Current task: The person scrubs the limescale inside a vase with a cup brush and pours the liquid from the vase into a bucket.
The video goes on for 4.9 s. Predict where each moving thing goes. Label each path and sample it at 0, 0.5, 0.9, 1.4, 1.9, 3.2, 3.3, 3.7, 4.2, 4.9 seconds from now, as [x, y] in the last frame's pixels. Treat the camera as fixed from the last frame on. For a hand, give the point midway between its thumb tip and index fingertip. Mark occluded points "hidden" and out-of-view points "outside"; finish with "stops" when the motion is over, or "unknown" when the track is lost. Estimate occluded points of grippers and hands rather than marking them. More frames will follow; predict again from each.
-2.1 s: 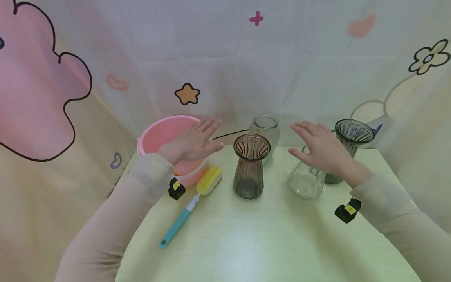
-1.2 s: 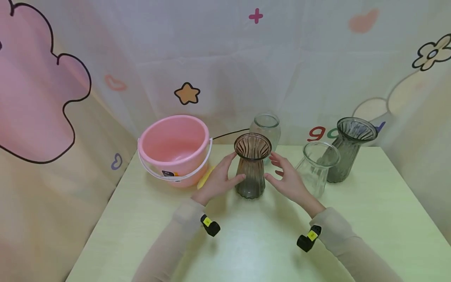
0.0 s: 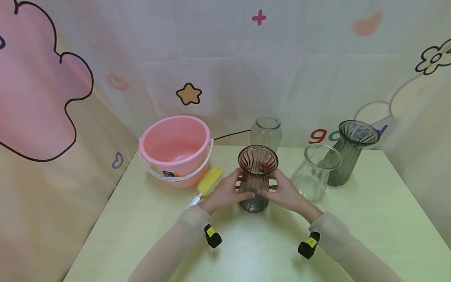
brown ribbed glass vase: [256, 179] [261, 187] stops
yellow sponge cup brush with blue handle: [192, 206] [192, 206] [192, 206] [192, 206] [192, 206] [196, 179] [198, 177] [196, 171] [194, 181] [210, 141]
left hand: [252, 179] [256, 187] [254, 190] [212, 193] [189, 217] [181, 181] [181, 177] [189, 152] [198, 146] [202, 102]
right hand: [258, 176] [261, 188] [262, 192] stops

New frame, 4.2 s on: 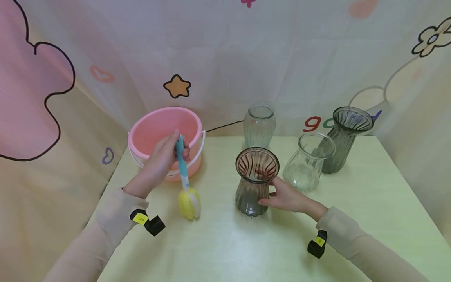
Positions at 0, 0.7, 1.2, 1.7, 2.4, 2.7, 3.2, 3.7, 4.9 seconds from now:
yellow sponge cup brush with blue handle: [184, 176] [196, 136] [224, 105] [240, 129] [239, 132] [239, 134] [241, 143] [249, 177] [252, 172]
left hand: [188, 140] [187, 94] [206, 47] [233, 80] [230, 86] [230, 91] [232, 102] [253, 144] [261, 141]

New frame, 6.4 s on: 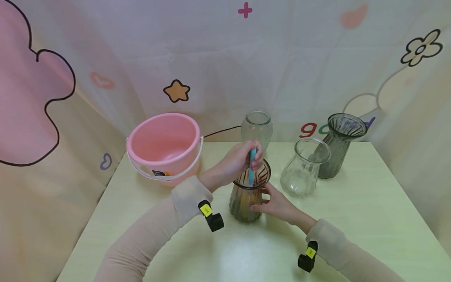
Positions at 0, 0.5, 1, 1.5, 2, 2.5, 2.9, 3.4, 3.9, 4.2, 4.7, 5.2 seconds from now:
yellow sponge cup brush with blue handle: [252, 179] [250, 179] [244, 161] [244, 167] [249, 180] [248, 163] [247, 175] [247, 185] [243, 163] [243, 166] [245, 183] [244, 184]
left hand: [255, 151] [254, 151] [246, 127] [246, 133] [253, 150] [256, 133] [256, 149] [256, 162] [248, 137] [246, 139] [248, 159] [246, 160]

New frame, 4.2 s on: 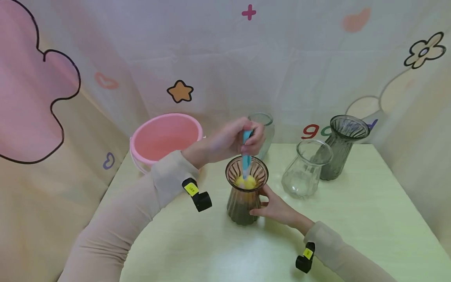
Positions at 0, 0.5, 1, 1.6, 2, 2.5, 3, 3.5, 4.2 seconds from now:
yellow sponge cup brush with blue handle: [246, 166] [248, 183] [246, 184] [246, 169] [245, 168] [248, 182] [247, 170] [245, 165] [249, 183]
left hand: [249, 140] [250, 159] [249, 160] [247, 141] [246, 141] [250, 157] [249, 140] [246, 137] [252, 158]

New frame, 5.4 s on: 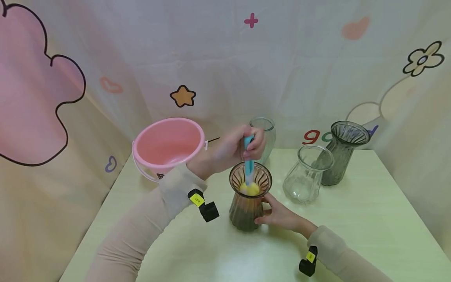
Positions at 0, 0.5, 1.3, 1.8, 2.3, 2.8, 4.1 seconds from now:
yellow sponge cup brush with blue handle: [249, 172] [252, 186] [249, 169] [252, 187] stops
left hand: [251, 144] [255, 161] [248, 141] [255, 160] stops

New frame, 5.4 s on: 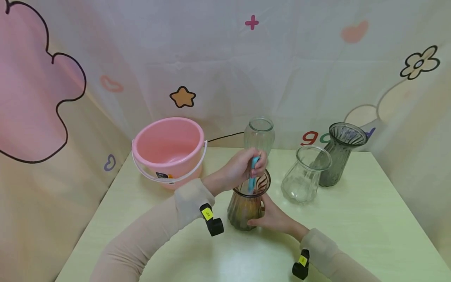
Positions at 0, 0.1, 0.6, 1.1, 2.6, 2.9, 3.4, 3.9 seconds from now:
yellow sponge cup brush with blue handle: [252, 186] [250, 186] [249, 166] [248, 150] [200, 181] [198, 194] [195, 207] hidden
left hand: [256, 159] [255, 159] [254, 135] [253, 105] [221, 135] [226, 152] [221, 165] [219, 173]

